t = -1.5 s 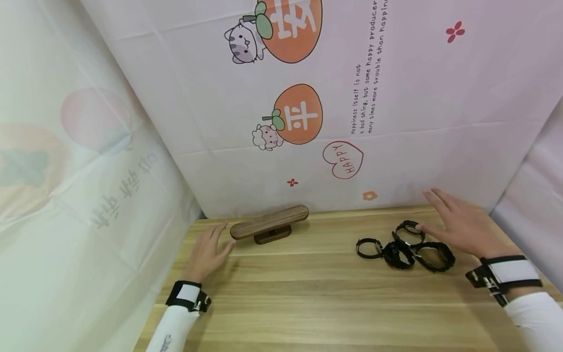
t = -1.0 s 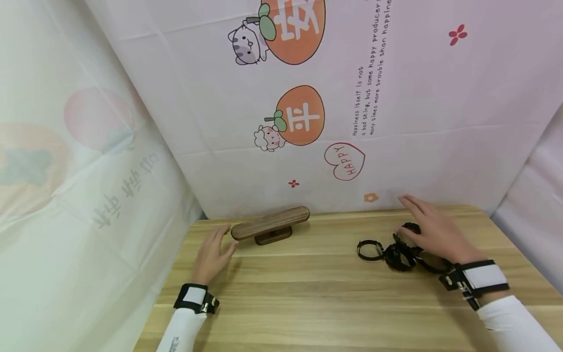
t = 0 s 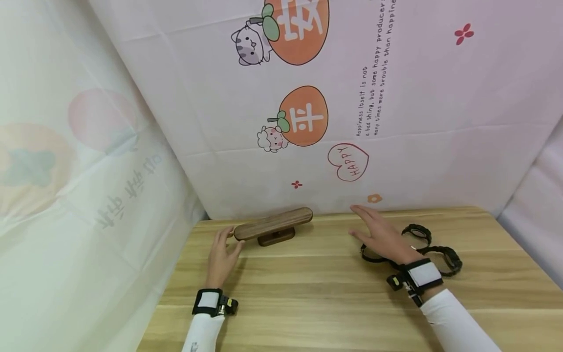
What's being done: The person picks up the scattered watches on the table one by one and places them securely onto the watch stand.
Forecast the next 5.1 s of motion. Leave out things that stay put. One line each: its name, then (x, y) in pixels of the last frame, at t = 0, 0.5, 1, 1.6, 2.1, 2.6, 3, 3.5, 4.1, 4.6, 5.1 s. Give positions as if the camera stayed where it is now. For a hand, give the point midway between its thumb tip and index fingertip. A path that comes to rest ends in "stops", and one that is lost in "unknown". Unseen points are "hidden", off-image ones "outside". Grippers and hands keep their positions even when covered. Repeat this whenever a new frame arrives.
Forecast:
wooden watch stand: (274, 226) (274, 226) (274, 226) (274, 226) (274, 225) (275, 227) (279, 227) (287, 226) (296, 227) (301, 227) (307, 228)
left hand: (244, 234) (245, 233) (245, 234) (245, 234) (245, 234) (247, 234) (251, 233) (259, 232) (267, 231) (271, 230) (277, 230)
right hand: (356, 219) (343, 218) (330, 215) (317, 213) (313, 214) (313, 215) (317, 216) (326, 217) (336, 219) (341, 221) (348, 222)

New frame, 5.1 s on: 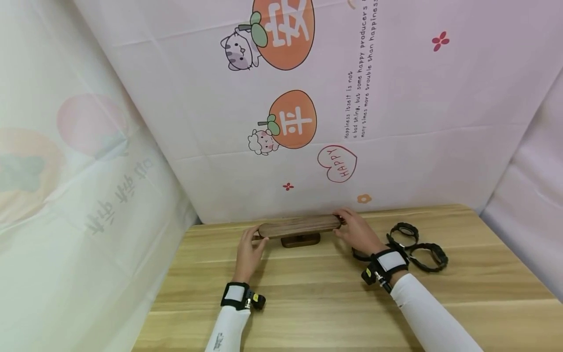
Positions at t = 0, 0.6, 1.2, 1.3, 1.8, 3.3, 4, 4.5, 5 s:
wooden watch stand: (299, 229) (308, 228) (316, 228) stops
left hand: (270, 231) (278, 231) (285, 230) (286, 230) (286, 231) (297, 256) (307, 262) stops
right hand: (339, 222) (348, 222) (356, 223) (357, 223) (358, 224) (372, 246) (371, 250) (370, 249) (366, 250)

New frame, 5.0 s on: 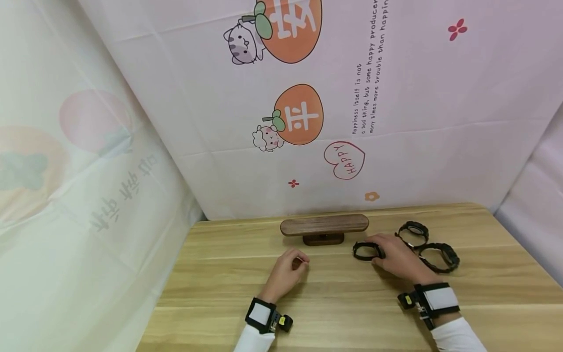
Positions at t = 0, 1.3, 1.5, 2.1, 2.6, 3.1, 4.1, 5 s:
black watch with thin strap: (367, 251) (349, 255) (346, 256) (340, 258) (335, 255) (337, 255) (333, 257) (331, 253)
left hand: (314, 262) (319, 262) (322, 263) (332, 261) (334, 260) (338, 258) (339, 262) (334, 257)
right hand: (373, 249) (355, 255) (353, 255) (347, 256) (340, 252) (336, 255) (331, 258) (336, 254)

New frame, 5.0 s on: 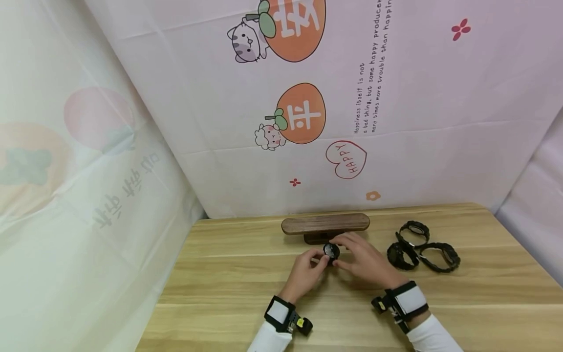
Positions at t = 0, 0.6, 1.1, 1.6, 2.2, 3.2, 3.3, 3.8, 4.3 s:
black watch with thin strap: (332, 252) (333, 252) (334, 252) (340, 249) (352, 242) (369, 233) (371, 232) (376, 228) (376, 224)
left hand: (335, 256) (335, 257) (335, 255) (308, 235) (295, 224) stops
right hand: (337, 253) (338, 253) (339, 253) (345, 249) (357, 242) (375, 232) (377, 231) (382, 228) (381, 224)

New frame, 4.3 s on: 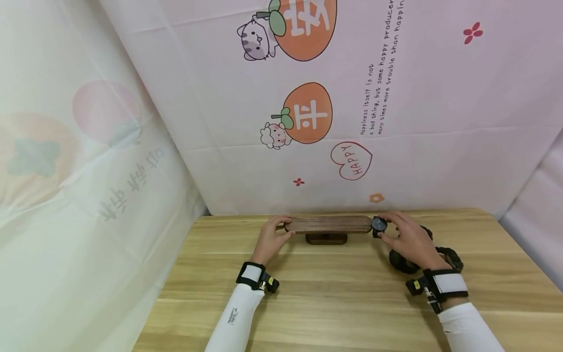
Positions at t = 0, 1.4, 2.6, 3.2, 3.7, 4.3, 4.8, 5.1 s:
black watch with thin strap: (379, 226) (369, 224) (363, 223) (357, 224) (355, 223) (352, 223) stops
right hand: (385, 226) (376, 223) (369, 223) (362, 223) (361, 223) (357, 222) stops

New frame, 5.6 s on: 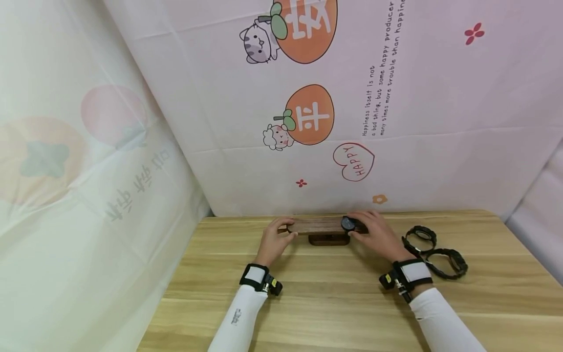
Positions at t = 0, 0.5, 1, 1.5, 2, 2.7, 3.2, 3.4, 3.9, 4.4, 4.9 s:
black watch with thin strap: (348, 224) (346, 224) (344, 224) (340, 224) stops
right hand: (354, 224) (352, 224) (350, 224) (346, 225) (343, 224) (343, 225) (343, 225) (344, 225) (347, 226) (363, 231) (377, 239)

